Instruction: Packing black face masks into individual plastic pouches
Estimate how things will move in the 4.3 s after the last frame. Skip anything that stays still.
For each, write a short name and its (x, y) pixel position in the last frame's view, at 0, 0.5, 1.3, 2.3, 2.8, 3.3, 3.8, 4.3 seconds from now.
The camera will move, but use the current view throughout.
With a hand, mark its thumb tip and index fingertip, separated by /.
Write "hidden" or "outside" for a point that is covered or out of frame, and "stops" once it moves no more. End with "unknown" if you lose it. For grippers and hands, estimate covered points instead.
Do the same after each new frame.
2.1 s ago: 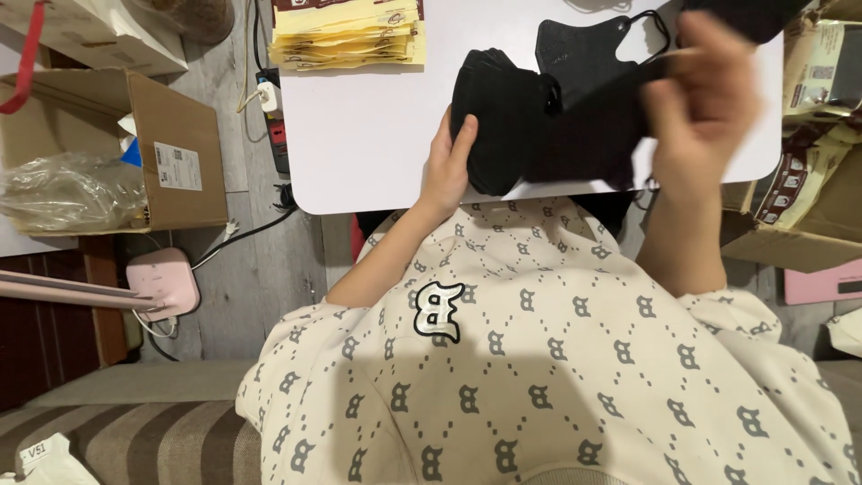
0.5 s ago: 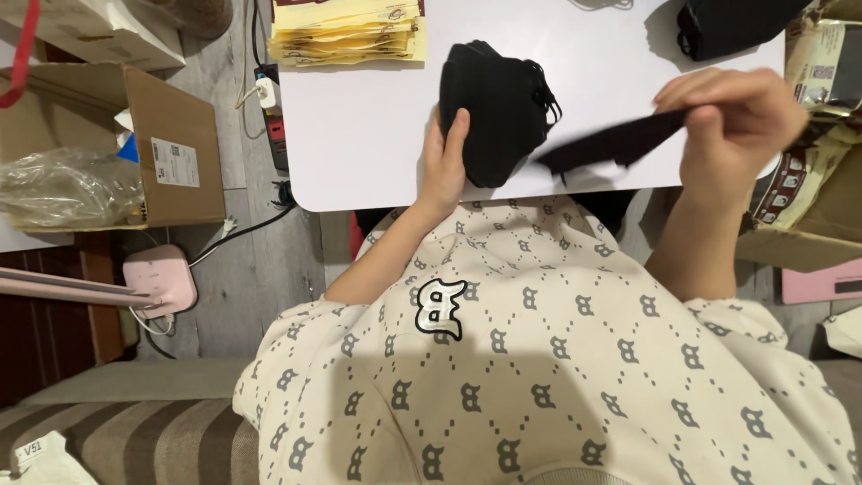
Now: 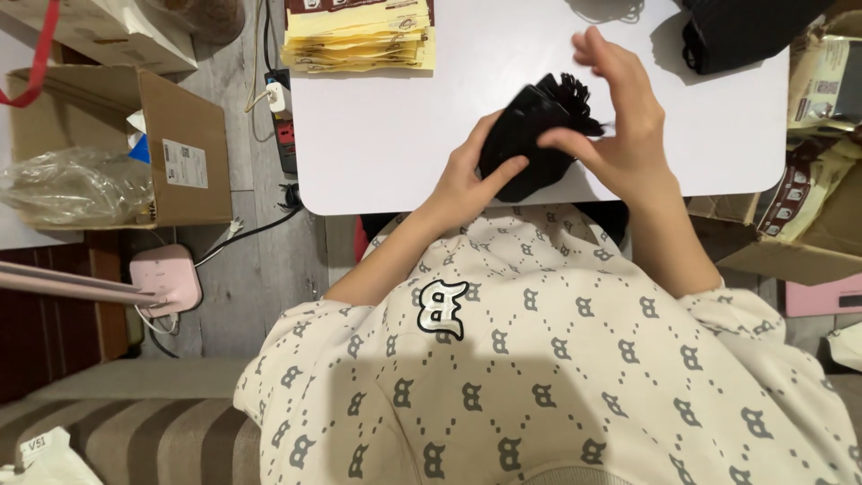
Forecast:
stack of black face masks: (536, 137) (549, 117) (553, 123) (620, 38) outside outside outside outside
left hand: (522, 158)/(515, 111) (512, 155)/(518, 114) (499, 153)/(533, 105) (574, 73)/(574, 12) outside outside outside outside
right hand: (534, 137)/(585, 45) (545, 139)/(572, 70) (555, 136)/(589, 68) (664, 15)/outside outside outside outside outside

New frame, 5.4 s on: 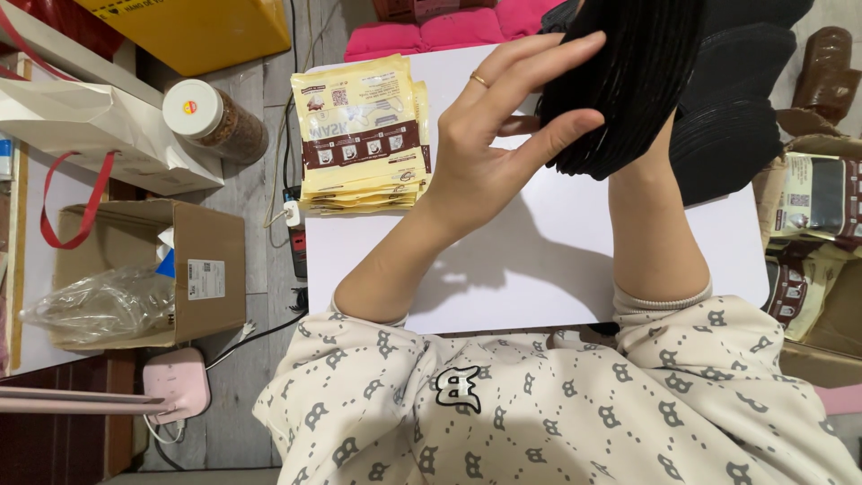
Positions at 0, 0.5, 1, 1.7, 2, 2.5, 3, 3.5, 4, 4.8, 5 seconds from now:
stack of black face masks: (628, 84) (625, 83) (625, 83) (617, 82) stops
left hand: (588, 114)/(583, 48) (590, 115)/(584, 56) (587, 112)/(586, 60) (578, 114)/(586, 62) (569, 103)/(584, 53) (591, 117)/(588, 65) (586, 114)/(602, 59) (591, 116)/(579, 60) (600, 121)/(589, 67) (601, 123)/(592, 72) (574, 112)/(599, 62)

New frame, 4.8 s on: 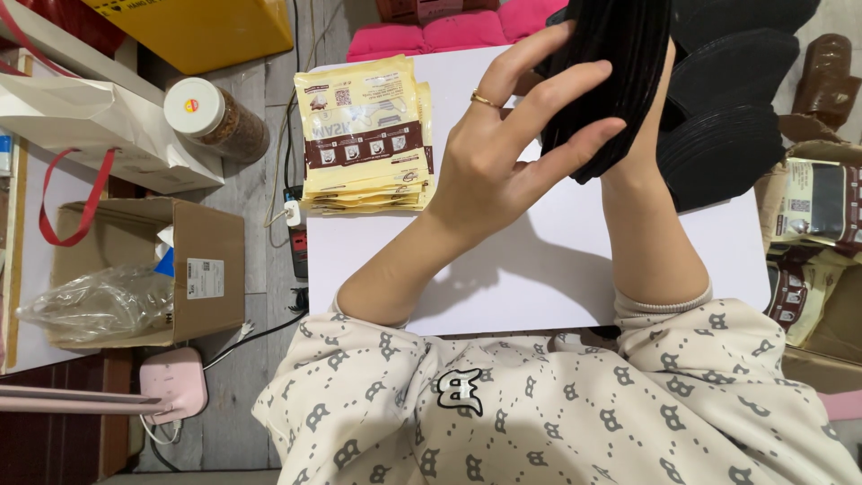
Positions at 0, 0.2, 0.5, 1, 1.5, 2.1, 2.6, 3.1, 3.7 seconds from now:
stack of black face masks: (616, 86) (620, 86) (614, 85) (614, 86) (611, 87) (602, 87) (605, 85) (610, 87) (593, 85)
left hand: (609, 124)/(601, 73) (582, 112)/(609, 63) (609, 127)/(600, 71) (598, 124)/(599, 70) (588, 121)/(602, 73) (604, 130)/(605, 76) (596, 129)/(607, 78) (576, 119)/(612, 77) (606, 129)/(598, 84)
right hand: (644, 150)/(671, 123) (642, 151)/(671, 123) (644, 150)/(675, 123) (644, 152)/(676, 124) (612, 59)/(659, 4) (629, 53)/outside (634, 49)/outside (613, 60)/(670, 4) (618, 54)/outside

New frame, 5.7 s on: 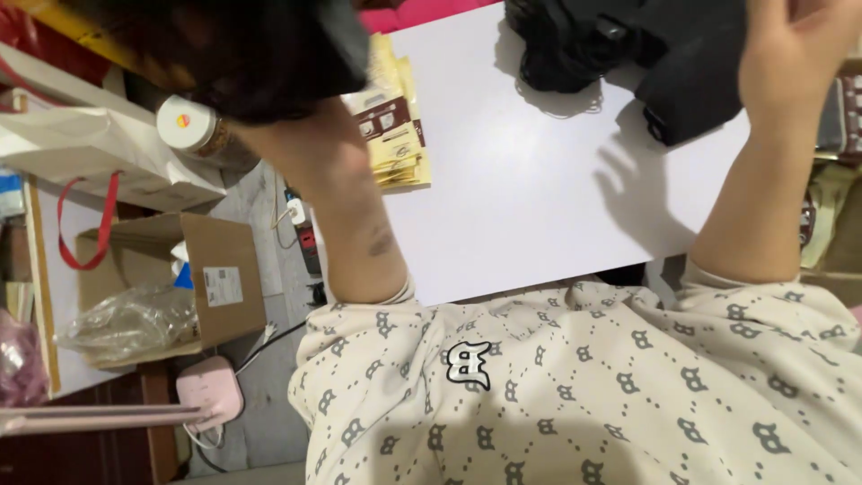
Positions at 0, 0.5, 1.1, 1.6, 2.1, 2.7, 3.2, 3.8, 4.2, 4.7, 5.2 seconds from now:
stack of black face masks: (249, 54) (459, 100) (456, 81) (519, 126) (542, 194) (534, 191) (516, 200) (523, 210) (527, 209) (560, 248) (659, 194)
single black face mask: hidden hidden hidden (702, 89) (696, 111) (531, 178) hidden hidden hidden hidden hidden
yellow plastic mask pouch: (382, 105) (382, 105) (382, 105) (382, 105) (382, 105) (382, 105) (382, 105) (382, 105) (382, 105) (382, 105) (355, 127)
left hand: (230, 81)/(209, 39) (460, 111)/(449, 83) (455, 81)/(438, 41) (509, 134)/(502, 98) (519, 179)/(524, 171) (493, 172)/(512, 165) (510, 212)/(496, 170) (508, 231)/(507, 196) (494, 234)/(506, 192) (509, 252)/(536, 217) (363, 165)/(365, 149)
right hand: outside/(791, 7) (587, 26)/(607, 11) (710, 69)/(765, 38) (727, 101)/(779, 71) (740, 113)/(756, 115) (551, 227)/(549, 228) (523, 261)/(528, 237) (528, 226)/(530, 170) (542, 219)/(546, 165) (559, 262)/(540, 205) (656, 215)/(674, 182)

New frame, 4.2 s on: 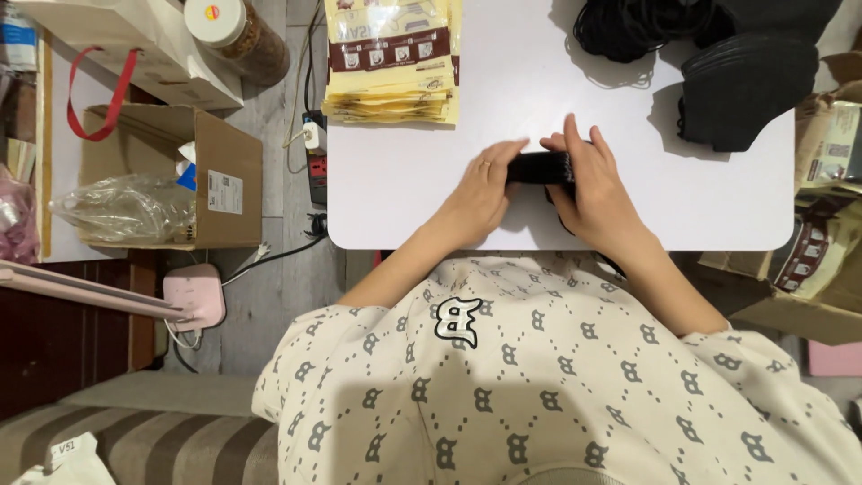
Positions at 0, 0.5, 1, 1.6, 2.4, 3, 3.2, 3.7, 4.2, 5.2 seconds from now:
stack of black face masks: (541, 167) (566, 210) (677, 179) (576, 189) (593, 184) (601, 195) (589, 191) (550, 181) (562, 149) (558, 177)
yellow plastic mask pouch: (389, 40) (389, 40) (388, 42) (475, 81) (555, 82) (544, 94) (530, 89) (541, 112) (559, 139) (600, 142)
left hand: (502, 188)/(525, 144) (514, 206)/(550, 174) (387, 90)/(393, 74) (470, 114)/(473, 111) (545, 148)/(546, 129) (552, 156)/(535, 117) (545, 157)/(528, 118) (552, 174)/(515, 128) (573, 213)/(542, 158) (519, 174)/(527, 152)
right hand: (554, 182)/(573, 121) (560, 225)/(556, 162) (668, 200)/(695, 169) (582, 202)/(596, 166) (587, 179)/(608, 156) (606, 183)/(615, 169) (608, 178)/(597, 161) (584, 172)/(586, 171) (560, 180)/(596, 155) (709, 155)/(692, 125)

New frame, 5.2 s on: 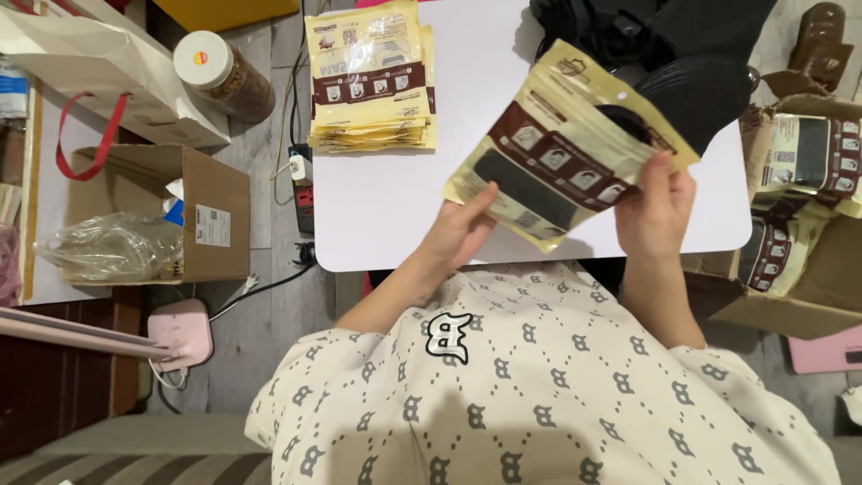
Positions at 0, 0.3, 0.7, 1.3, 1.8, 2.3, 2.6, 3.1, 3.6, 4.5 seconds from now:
stack of black face masks: (532, 186) (541, 226) (533, 259) (539, 263) (536, 263) (535, 264) (539, 266) (542, 273) (539, 274) (853, 234)
yellow plastic mask pouch: (566, 151) (542, 202) (535, 233) (542, 239) (542, 241) (540, 247) (544, 251) (547, 258) (544, 258) outside
left hand: (495, 184)/(502, 164) (548, 206)/(557, 186) (563, 217)/(552, 197) (539, 208)/(531, 208) (512, 210)/(523, 192) (496, 216)/(499, 211) (514, 226)/(524, 202) (528, 227)/(533, 220) (538, 226)/(547, 218) (518, 196)/(525, 173)
right hand: (666, 158)/(649, 133) (618, 159)/(572, 173) (606, 190)/(562, 173) (575, 205)/(577, 196) (597, 209)/(598, 199) (595, 215)/(595, 197) (602, 213)/(601, 210) (595, 222)/(595, 215) (582, 225)/(578, 213) outside

